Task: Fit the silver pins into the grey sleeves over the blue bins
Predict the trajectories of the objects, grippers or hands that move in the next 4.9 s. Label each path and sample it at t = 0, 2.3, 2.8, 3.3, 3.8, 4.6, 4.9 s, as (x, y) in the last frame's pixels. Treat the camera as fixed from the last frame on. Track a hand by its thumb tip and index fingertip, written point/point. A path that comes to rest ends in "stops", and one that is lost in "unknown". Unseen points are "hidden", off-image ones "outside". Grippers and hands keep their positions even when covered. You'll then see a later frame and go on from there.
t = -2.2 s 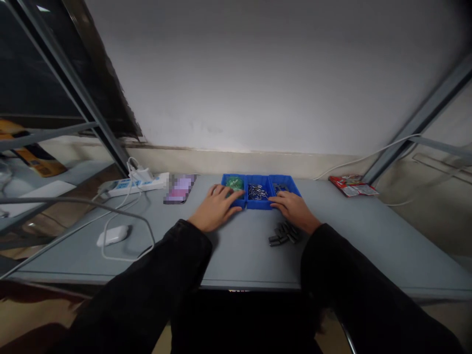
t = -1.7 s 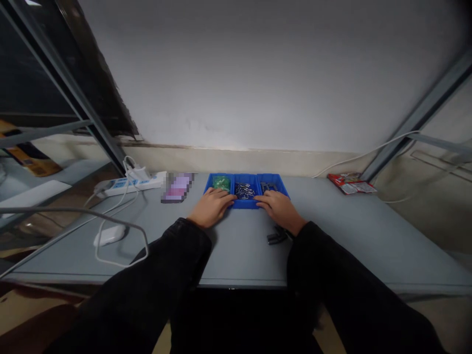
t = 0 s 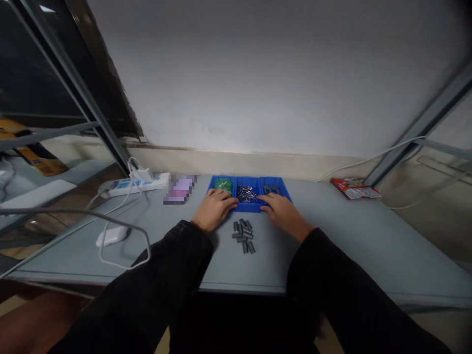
grey sleeve: hidden hidden hidden hidden hidden (248, 219) (249, 205)
left hand: (238, 205)/(239, 203) (234, 203)/(236, 200) (234, 203)/(236, 201) (237, 195)/(239, 190) (243, 202)/(246, 201) (246, 205)/(249, 203) (245, 206)/(249, 201)

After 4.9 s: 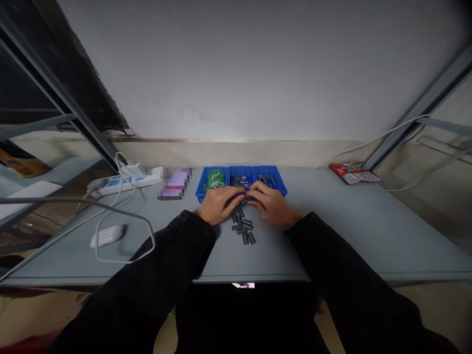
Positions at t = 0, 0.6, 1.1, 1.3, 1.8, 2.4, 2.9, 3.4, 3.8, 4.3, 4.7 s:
grey sleeve: (246, 197) (240, 189) (241, 190) (242, 189) (242, 190) (242, 191) (242, 191) (243, 191) (242, 190) (272, 179) hidden
left hand: (242, 198)/(246, 193) (237, 190)/(237, 190) (238, 192)/(239, 189) (238, 191)/(239, 190) (238, 192)/(239, 191) (238, 192)/(241, 192) (237, 191)/(238, 190) (238, 191)/(239, 189) (239, 191)/(239, 190) (239, 206)/(239, 207) (242, 211)/(240, 214)
right hand: (249, 201)/(244, 200) (240, 192)/(236, 190) (242, 191)/(240, 191) (240, 193)/(239, 190) (242, 191)/(240, 191) (242, 192)/(242, 196) (240, 194)/(240, 192) (240, 193)/(241, 192) (240, 193)/(239, 191) (274, 175)/(274, 178) (277, 171)/(273, 172)

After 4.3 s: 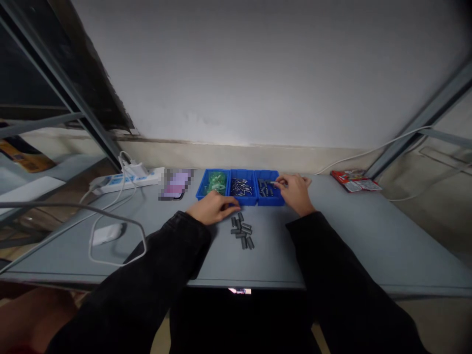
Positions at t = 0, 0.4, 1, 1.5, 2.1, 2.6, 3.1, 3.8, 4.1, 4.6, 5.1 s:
grey sleeve: hidden hidden hidden hidden (239, 217) (239, 210) (241, 195) (247, 192) stops
left hand: (240, 209)/(239, 210) (242, 214)/(240, 218) (245, 222)/(244, 217) (242, 218)/(241, 219) (241, 218)/(243, 220) (243, 214)/(240, 215) (241, 197)/(241, 196) (246, 195)/(245, 194) stops
right hand: (275, 179)/(275, 183) (278, 176)/(275, 176) (258, 186)/(255, 188) (258, 186)/(254, 188) (254, 189)/(251, 191) (254, 190)/(250, 192) (243, 200)/(244, 200) (250, 193)/(247, 194) stops

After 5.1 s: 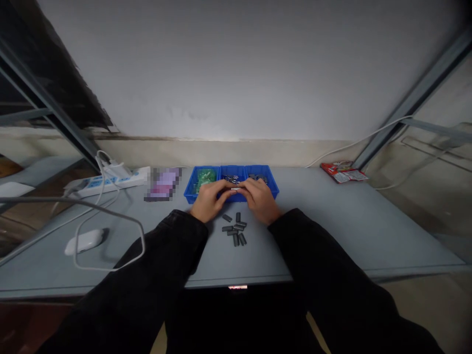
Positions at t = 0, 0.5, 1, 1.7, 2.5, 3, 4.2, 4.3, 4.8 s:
grey sleeve: (237, 188) (237, 187) (236, 187) (236, 187) (242, 185) (263, 176) hidden hidden hidden
grey sleeve: (227, 217) (227, 217) (227, 217) (227, 217) (227, 217) (230, 213) (232, 193) stops
left hand: (235, 190)/(237, 189) (235, 190)/(235, 189) (235, 190)/(234, 189) (234, 189)/(233, 187) (233, 190)/(234, 190) (234, 218)/(234, 213) (234, 199)/(235, 196) stops
right hand: (238, 188)/(235, 191) (238, 188)/(235, 188) (239, 187)/(234, 187) (239, 188)/(234, 185) (246, 182)/(242, 184) (266, 175)/(261, 175) (235, 198)/(235, 198) (235, 197)/(235, 197) (237, 194)/(237, 196)

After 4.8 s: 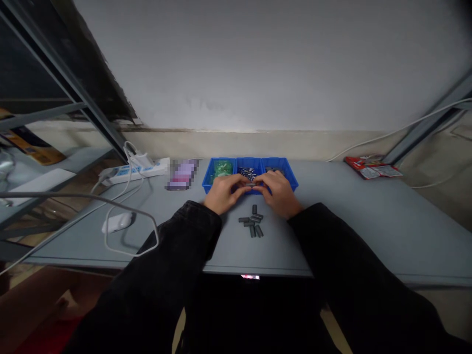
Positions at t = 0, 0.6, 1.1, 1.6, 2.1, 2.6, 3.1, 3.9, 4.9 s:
grey sleeve: (251, 185) (251, 182) (251, 182) (252, 182) (252, 182) (252, 183) (250, 180) (255, 179) (287, 178)
left hand: (251, 188)/(250, 185) (251, 185)/(251, 182) (251, 185)/(251, 182) (251, 185)/(249, 184) (252, 185)/(252, 183) (252, 185)/(251, 183) (251, 184)/(251, 182) (250, 184)/(249, 184) (256, 214)/(249, 211)
right hand: (254, 185)/(254, 187) (254, 184)/(251, 182) (254, 184)/(252, 186) (254, 184)/(252, 185) (255, 182)/(252, 185) (255, 181)/(253, 185) (254, 184)/(251, 181) (261, 176)/(257, 178) (287, 174)/(290, 174)

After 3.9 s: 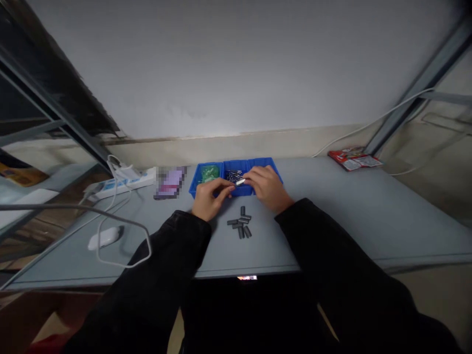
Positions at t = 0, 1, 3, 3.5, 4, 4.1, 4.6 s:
grey sleeve: (240, 182) (273, 177) hidden hidden hidden hidden hidden
left hand: (234, 187)/(234, 187) (243, 216)/(237, 214) (241, 229)/(237, 221) (241, 228)/(237, 220) (239, 228)/(237, 218) (238, 227)/(237, 218) (237, 221)/(237, 218)
right hand: (245, 179)/(243, 181) (273, 174)/(276, 174) unknown

